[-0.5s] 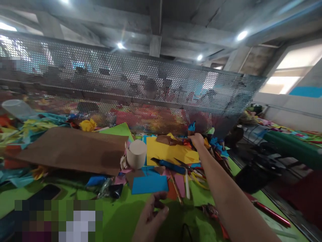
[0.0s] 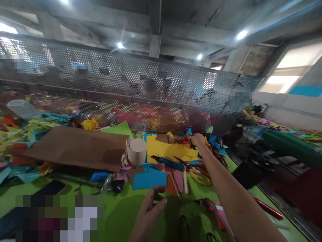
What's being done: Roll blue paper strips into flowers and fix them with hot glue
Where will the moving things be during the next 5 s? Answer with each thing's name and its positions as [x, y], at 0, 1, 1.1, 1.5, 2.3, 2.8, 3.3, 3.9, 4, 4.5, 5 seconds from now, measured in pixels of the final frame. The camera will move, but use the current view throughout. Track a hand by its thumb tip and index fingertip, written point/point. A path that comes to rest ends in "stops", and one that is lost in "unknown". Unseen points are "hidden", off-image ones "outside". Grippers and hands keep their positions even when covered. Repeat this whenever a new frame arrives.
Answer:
blue utility knife: [170, 163] [170, 163] [170, 163] [167, 163] [183, 168] [199, 173] stops
white hot glue stick: [186, 181] [186, 181] [186, 181] [186, 181] [186, 181] [186, 181] [186, 181] [186, 181] [186, 181] [188, 190] [187, 191]
left hand: [165, 198]/[164, 189] [164, 196]/[162, 209] stops

